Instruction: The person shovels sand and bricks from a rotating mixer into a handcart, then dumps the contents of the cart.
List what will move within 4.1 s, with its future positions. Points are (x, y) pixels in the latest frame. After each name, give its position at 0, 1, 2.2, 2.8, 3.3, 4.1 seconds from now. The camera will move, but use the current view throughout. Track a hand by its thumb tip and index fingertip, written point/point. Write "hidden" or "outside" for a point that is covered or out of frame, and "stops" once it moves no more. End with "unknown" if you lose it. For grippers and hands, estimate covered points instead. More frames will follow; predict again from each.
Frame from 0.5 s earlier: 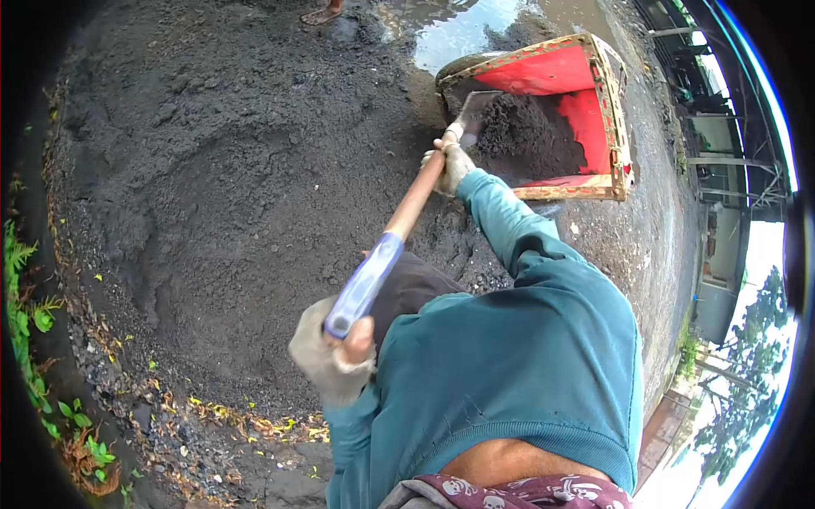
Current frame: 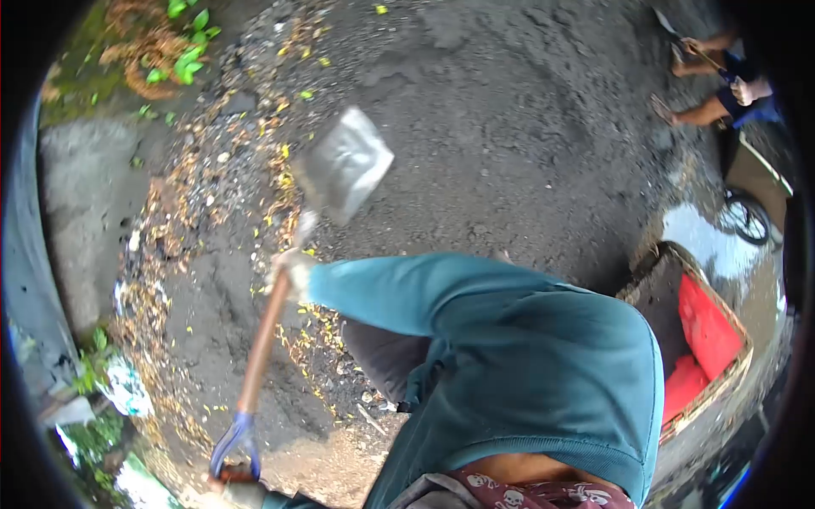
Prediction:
shovel with wooden shaft and blue handle: (281, 288) (555, 295) (381, 260) (451, 284) (372, 228) (460, 273)
left hand: (201, 468)/(213, 461) (448, 293)/(441, 290) (282, 295)/(287, 303) (342, 345)/(346, 341) (260, 303)/(272, 307) (347, 322)/(353, 321)
right hand: (278, 257)/(280, 257) (593, 270)/(584, 270) (413, 227)/(413, 225) (482, 247)/(480, 243) (379, 202)/(375, 205) (508, 230)/(506, 229)

